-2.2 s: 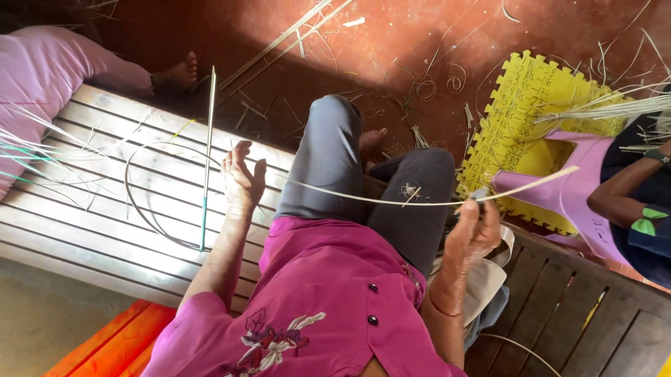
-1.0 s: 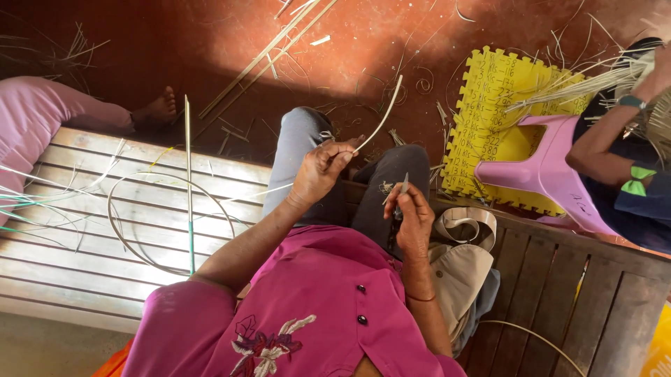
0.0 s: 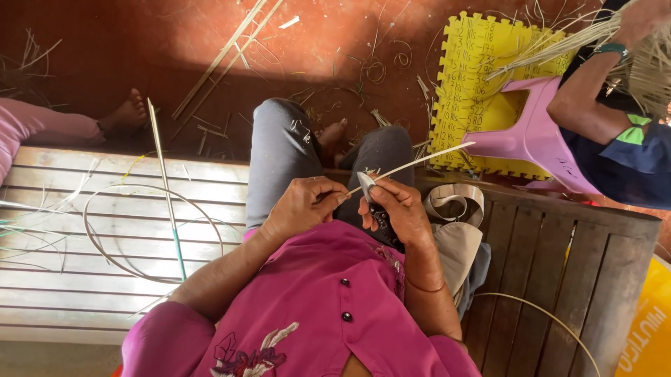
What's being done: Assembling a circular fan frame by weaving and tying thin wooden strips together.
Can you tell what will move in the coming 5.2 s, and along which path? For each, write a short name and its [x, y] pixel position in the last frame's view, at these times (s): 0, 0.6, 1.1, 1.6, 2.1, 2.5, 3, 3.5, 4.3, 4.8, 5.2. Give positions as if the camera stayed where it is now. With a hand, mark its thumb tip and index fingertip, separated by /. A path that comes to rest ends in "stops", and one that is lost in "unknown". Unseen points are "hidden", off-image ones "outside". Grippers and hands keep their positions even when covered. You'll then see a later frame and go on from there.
thin bamboo strip: [341, 198] [312, 214] [292, 230] [292, 231] [292, 236] [287, 241] [274, 226] [289, 230] [303, 237] [300, 241] [236, 225]
small black-handled knife: [374, 204] [385, 198] [406, 197] [364, 222] [374, 218] [393, 212] [446, 199] [352, 220] [384, 219] [403, 215] [475, 202]
left hand: [340, 197]/[347, 194] [327, 207]/[333, 206] [315, 218]/[320, 217] [312, 217]/[318, 218] [313, 227]/[320, 226] [307, 233]/[315, 231] [298, 214]/[304, 210] [305, 221]/[310, 219] [305, 237]/[310, 239] [302, 240]/[307, 243] [240, 222]/[253, 211]
right hand: [374, 192]/[367, 175] [387, 186]/[380, 172] [405, 181]/[399, 168] [361, 212]/[349, 188] [370, 206]/[359, 193] [391, 199]/[381, 187] [448, 176]/[439, 164] [345, 207]/[334, 187] [382, 203]/[370, 190] [406, 198]/[394, 184] [491, 178]/[480, 180]

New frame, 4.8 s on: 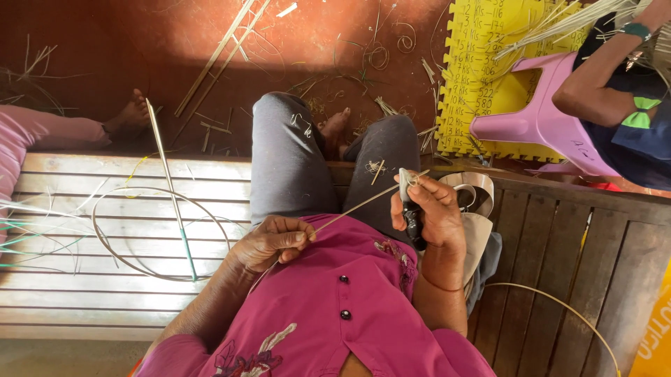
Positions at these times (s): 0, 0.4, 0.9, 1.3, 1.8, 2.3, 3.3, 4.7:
thin bamboo strip: [304, 238] [241, 222] [200, 221] [194, 239] stops
small black-handled knife: [410, 207] [486, 191] hidden hidden hidden hidden hidden hidden
left hand: [307, 236]/[312, 238] [245, 218]/[257, 207] [199, 221]/[209, 220] [178, 220]/[169, 207] outside [5, 48]/outside outside [281, 87]/[271, 81]
right hand: [412, 190]/[400, 176] [503, 165]/[491, 168] [434, 222]/[434, 226] [433, 238]/[439, 242] [390, 120]/[395, 115] [298, 92]/[291, 85] [295, 14]/[295, 9] [298, 20]/[299, 22]

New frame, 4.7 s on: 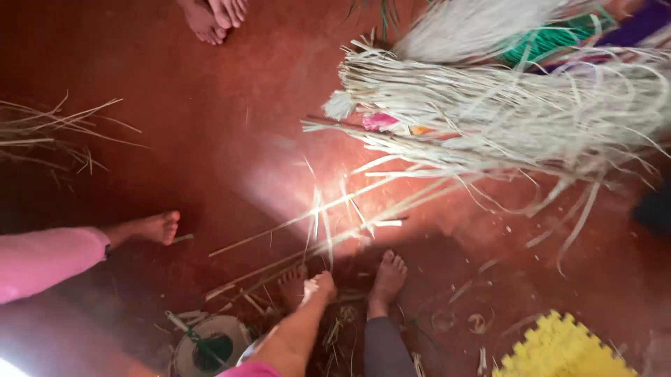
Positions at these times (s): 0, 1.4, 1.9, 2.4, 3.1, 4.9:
pale flexible fiber strand: [318, 225] hidden outside outside outside outside

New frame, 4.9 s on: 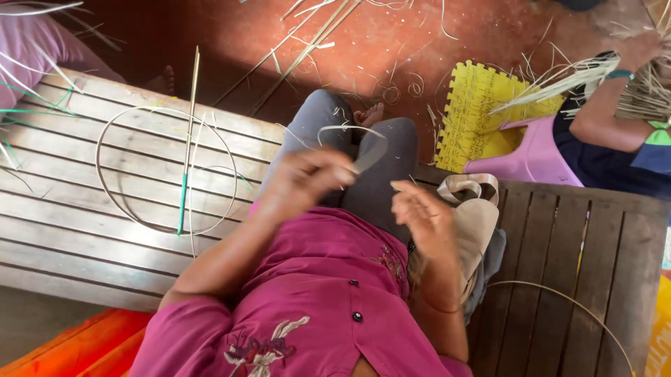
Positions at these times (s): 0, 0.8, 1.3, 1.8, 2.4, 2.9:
pale flexible fiber strand: [362, 152] [346, 179] [358, 198] [449, 190] [351, 193] [369, 194]
left hand: [343, 173]/[345, 170] [157, 131]/[152, 129] [126, 156]/[125, 158] [228, 163]/[233, 161] [232, 180]/[233, 175] [189, 173]/[182, 175]
right hand: [406, 202]/[399, 195] [581, 235]/[574, 234] [607, 267]/[621, 246] [495, 219]/[493, 221] [337, 217]/[334, 215] [369, 213]/[368, 213]

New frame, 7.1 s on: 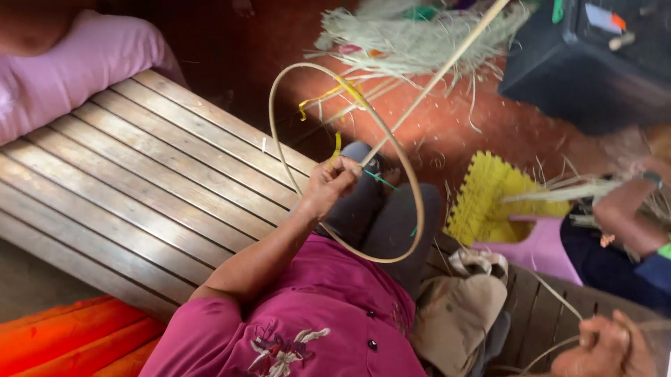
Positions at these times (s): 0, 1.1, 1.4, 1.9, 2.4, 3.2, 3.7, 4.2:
thin bamboo strip: [561, 301] [396, 207] [395, 203] [388, 176] [398, 158] [419, 200] [420, 209] [419, 210]
bamboo hoop frame with green-wrapped stick: [348, 162] [377, 207] [381, 202] [356, 154] [333, 128] [372, 161] [377, 182] [375, 183]
pale flexible fiber strand: [545, 354] [513, 260] [513, 264] [495, 205] [464, 259] [433, 238] [423, 222] [427, 227]
left hand: [357, 170]/[355, 173] [394, 212]/[396, 212] [398, 207]/[399, 207] [363, 162]/[361, 169] [354, 132]/[353, 144] [397, 176]/[396, 184] [404, 187]/[404, 197] [400, 190]/[400, 197]
right hand: [620, 322]/[594, 320] [406, 215]/[405, 210] [401, 213]/[402, 207] [519, 227]/[524, 211] [498, 263]/[493, 251] [422, 220]/[419, 220] [413, 210]/[412, 208] [415, 215]/[414, 214]

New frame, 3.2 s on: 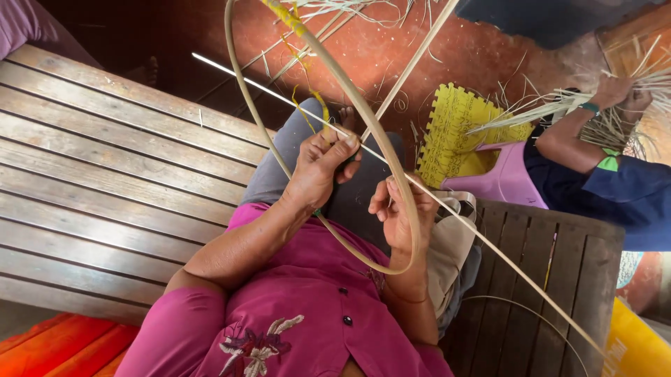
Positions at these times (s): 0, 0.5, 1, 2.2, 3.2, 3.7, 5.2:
thin bamboo strip: [383, 160] [385, 171] [385, 172] [393, 171] [398, 183] [401, 188] [393, 184]
bamboo hoop frame with green-wrapped stick: [323, 124] [332, 148] [331, 150] [312, 151] [281, 152] [277, 155] [273, 148]
pale flexible fiber strand: [404, 199] [390, 185] [395, 188] [408, 189] [425, 204] [425, 198] [421, 195]
left hand: [355, 137]/[355, 146] [364, 149]/[366, 160] [361, 152]/[362, 161] [350, 145]/[351, 152] [335, 143]/[338, 146] stops
right hand: [389, 181]/[386, 182] [378, 173]/[377, 172] [381, 177]/[380, 176] [417, 181]/[413, 185] [440, 193]/[440, 181] [423, 200]/[429, 191] [416, 202]/[427, 192]

